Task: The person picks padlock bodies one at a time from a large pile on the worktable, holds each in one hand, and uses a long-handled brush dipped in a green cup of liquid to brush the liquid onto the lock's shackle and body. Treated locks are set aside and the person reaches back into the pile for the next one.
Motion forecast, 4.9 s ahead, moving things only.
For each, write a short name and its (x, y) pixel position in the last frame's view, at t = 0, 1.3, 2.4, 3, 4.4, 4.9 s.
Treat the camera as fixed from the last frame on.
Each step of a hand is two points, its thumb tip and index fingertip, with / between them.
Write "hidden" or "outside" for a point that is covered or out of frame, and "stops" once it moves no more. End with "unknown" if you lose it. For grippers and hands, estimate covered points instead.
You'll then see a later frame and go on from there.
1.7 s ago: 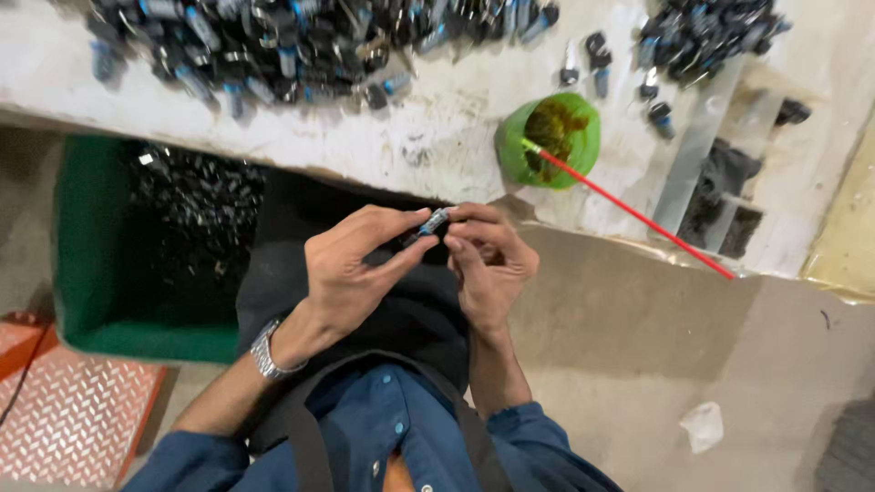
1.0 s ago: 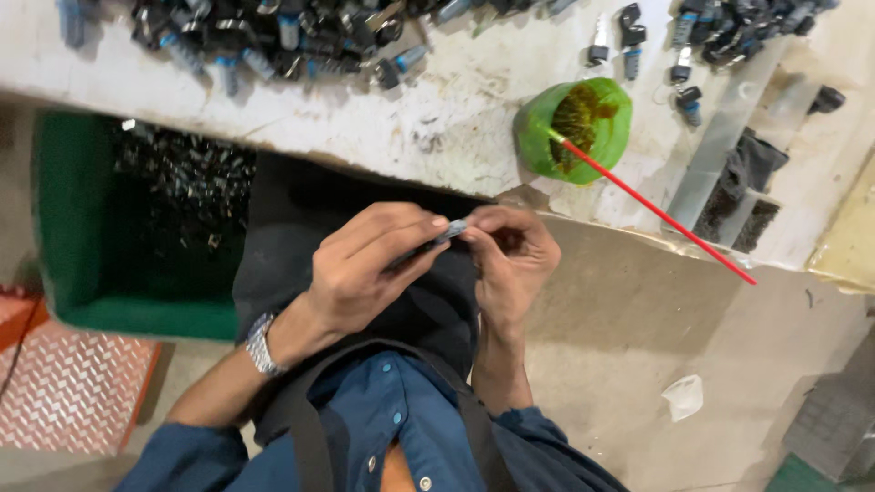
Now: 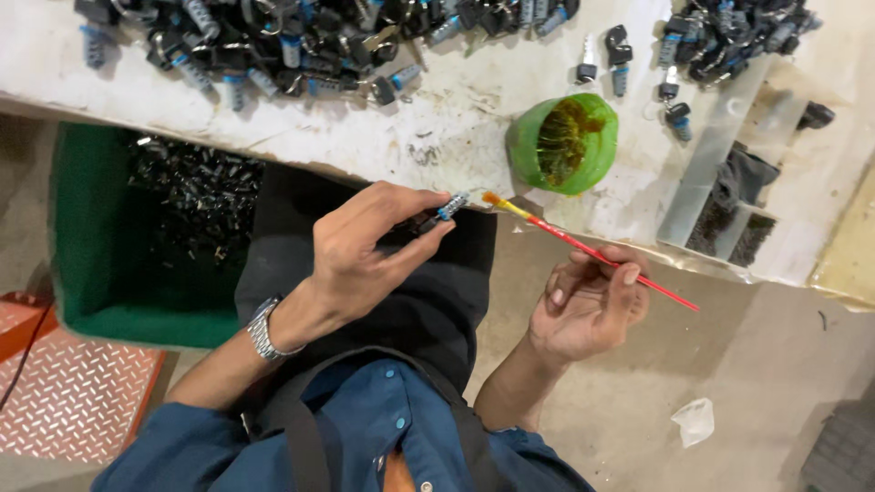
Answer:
red long-handled brush: (588, 250) (628, 221) stops
grey-blue lock cylinder with keys: hidden (364, 53) (439, 198) (445, 211) (443, 236) (464, 235)
left hand: (441, 223)/(437, 191) (369, 87)/(356, 45) (414, 217)/(430, 202) (444, 223)/(451, 194) (427, 236)/(443, 235) (453, 253)/(461, 220)
right hand: (641, 278)/(610, 256) (469, 173)/(463, 151) (467, 188)/(475, 177) (458, 219)/(466, 212) (454, 236)/(474, 228) (609, 234)/(610, 210)

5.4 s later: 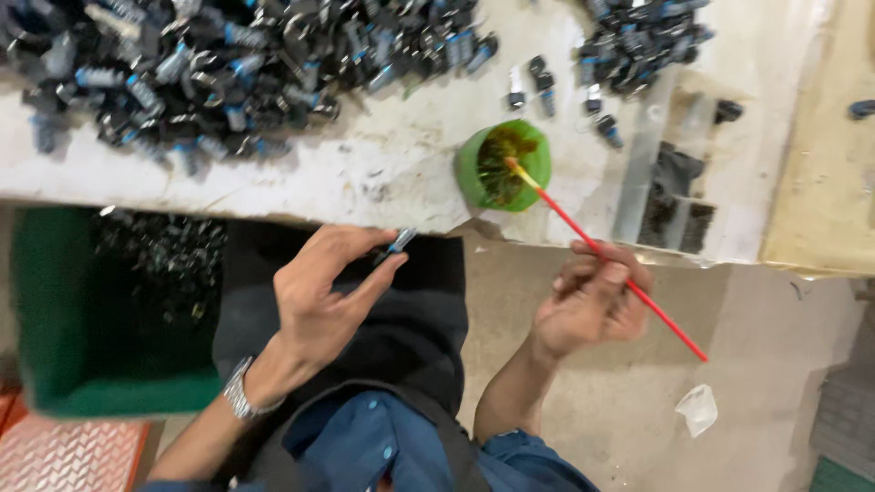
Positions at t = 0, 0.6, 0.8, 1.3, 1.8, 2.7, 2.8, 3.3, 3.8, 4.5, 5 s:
red long-handled brush: (606, 260) (555, 253) (575, 234) (573, 229) (573, 229) (573, 229) (573, 229) (573, 229) (538, 253) (510, 263) (575, 233)
grey-blue lock cylinder with keys: (396, 245) (394, 247) (283, 235) hidden hidden hidden hidden hidden hidden hidden hidden
grey-blue lock cylinder with keys: (265, 145) (265, 145) (265, 145) (281, 164) (357, 242) (408, 258) (412, 261) (422, 262) (402, 245) (396, 250) hidden
left hand: (398, 255)/(384, 231) (396, 260)/(384, 237) (290, 238)/(278, 224) (274, 181)/(274, 162) (370, 250)/(350, 226) (398, 277)/(390, 255) (394, 278)/(391, 255) (409, 273)/(412, 252) (402, 259)/(391, 233) (397, 260)/(385, 236) (298, 220)/(300, 200)
right hand: (621, 265)/(603, 249) (594, 269)/(569, 256) (593, 235)/(577, 225) (395, 251)/(404, 223) (406, 250)/(409, 242) (417, 262)/(433, 256) (421, 265)/(439, 250) (525, 246)/(515, 230) (594, 265)/(564, 255) (555, 278)/(537, 260) (551, 228)/(538, 219)

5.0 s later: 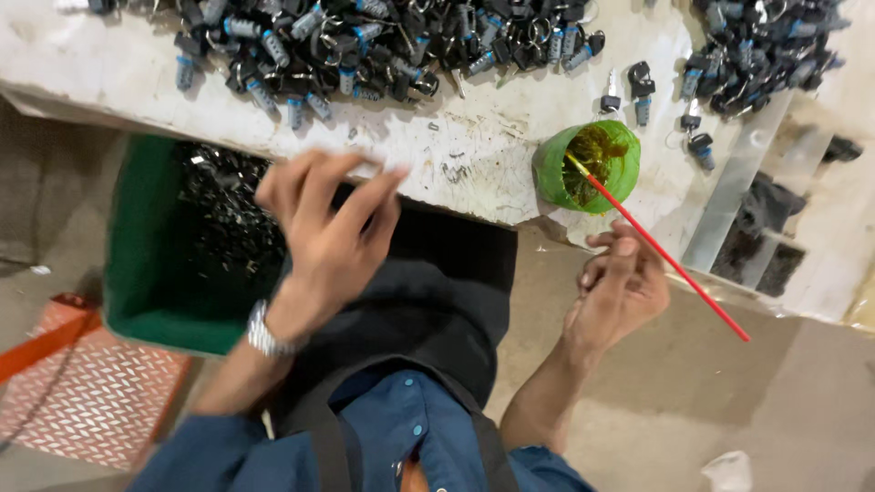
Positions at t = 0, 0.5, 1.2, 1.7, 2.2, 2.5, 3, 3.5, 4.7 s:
red long-handled brush: (656, 247) (655, 246) (655, 246) (655, 246) (656, 262) (661, 274) (605, 274) (661, 257) (655, 238)
grey-blue lock cylinder with keys: hidden (376, 163) (466, 228) (481, 241) (471, 238) (468, 227) (483, 229) (411, 222) hidden
grey-blue lock cylinder with keys: hidden (376, 133) (376, 133) (376, 133) (376, 133) (376, 133) (376, 133) (376, 133) (432, 211)
left hand: (384, 187)/(393, 167) (369, 188)/(383, 172) (456, 240)/(457, 212) (455, 263)/(465, 239) (467, 253)/(466, 223) (466, 241)/(464, 215) (480, 244)/(477, 217) (419, 229)/(413, 207) (431, 229)/(426, 197)
right hand: (626, 240)/(613, 229) (456, 218)/(476, 177) (491, 244)/(497, 233) (492, 253)/(504, 247) (667, 267)/(649, 248) (668, 273)/(660, 254) (654, 298)/(632, 283) (688, 278)/(675, 261) (486, 214)/(493, 207)

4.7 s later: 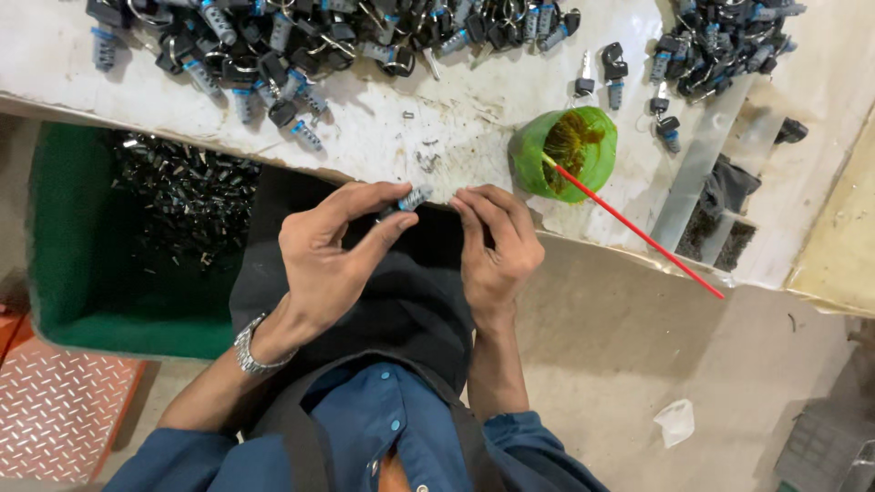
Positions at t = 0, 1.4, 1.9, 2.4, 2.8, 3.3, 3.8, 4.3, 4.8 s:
red long-handled brush: (632, 225) (632, 225) (538, 262) (417, 317) (435, 315) (525, 289) (464, 263) (535, 268) (638, 214)
grey-blue lock cylinder with keys: (406, 202) (453, 241) (440, 239) (448, 225) (409, 227) (408, 250) (400, 234) (384, 228) hidden
left hand: (406, 222)/(399, 188) (430, 256)/(437, 236) (438, 250)/(437, 223) (454, 240)/(454, 212) (412, 232)/(412, 219) (408, 263)/(405, 238) (403, 248)/(396, 217) (383, 239)/(373, 211) (278, 153)/(301, 124)
right hand: (460, 203)/(468, 196) (455, 240)/(475, 238) (617, 240)/(636, 221) (416, 242)/(413, 240) (430, 293)/(389, 284) (458, 310)/(463, 287) (483, 283)/(485, 263) (545, 288)/(553, 270) (667, 243)/(669, 225)

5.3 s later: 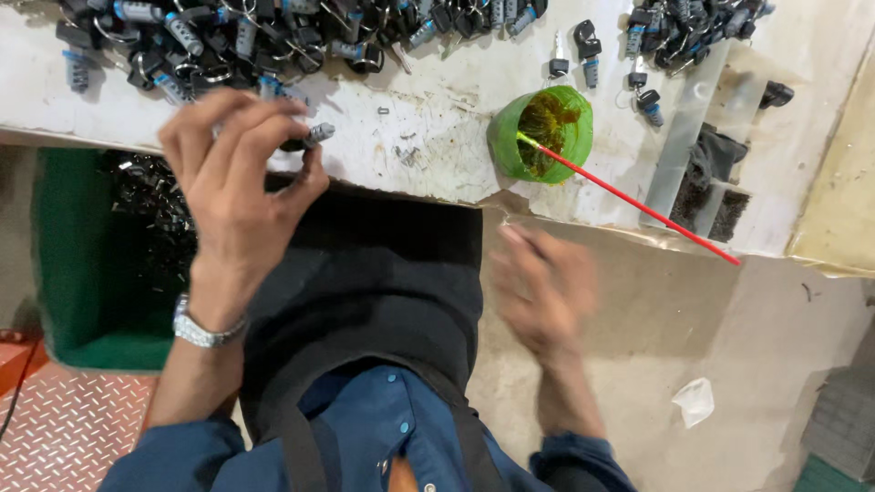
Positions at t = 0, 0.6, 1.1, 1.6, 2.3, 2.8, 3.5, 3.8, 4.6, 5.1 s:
red long-handled brush: (628, 198) (628, 198) (628, 198) (660, 231) (543, 237) (562, 177) (528, 173) stops
grey-blue lock cylinder with keys: (310, 135) (423, 223) (431, 228) (412, 218) (422, 211) (294, 194) hidden hidden hidden hidden
left hand: (313, 146)/(300, 134) (423, 237)/(412, 210) (418, 246)/(415, 227) (406, 231)/(402, 201) (426, 224)/(417, 196) (317, 193)/(288, 168) (288, 181)/(230, 121) (238, 152)/(195, 99) (302, 109)/(307, 52) (211, 7)/outside
right hand: (496, 247)/(510, 220) (457, 232)/(460, 222) (443, 233)/(457, 227) (666, 226)/(631, 205) (598, 249)/(564, 236) (591, 219)/(574, 202) (424, 167)/(438, 131) (399, 154)/(407, 120) (415, 141)/(417, 128) (410, 125)/(417, 125)

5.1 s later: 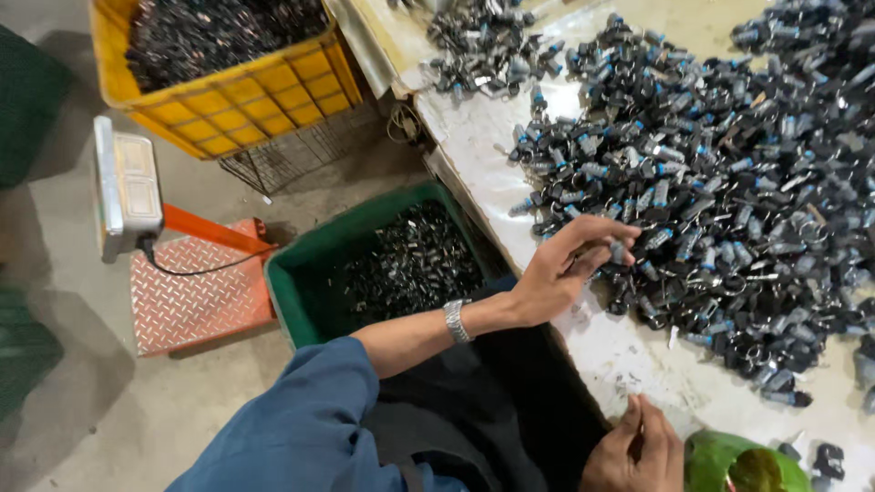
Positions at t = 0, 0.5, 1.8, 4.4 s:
grey-blue lock cylinder with keys: hidden (581, 246) (650, 371) hidden
left hand: (608, 256)/(631, 240) (599, 253)/(589, 225) (635, 386)/(656, 368) (566, 298)/(576, 285)
right hand: (639, 393)/(643, 398) (660, 404)/(669, 413) (644, 401)/(650, 397) unknown

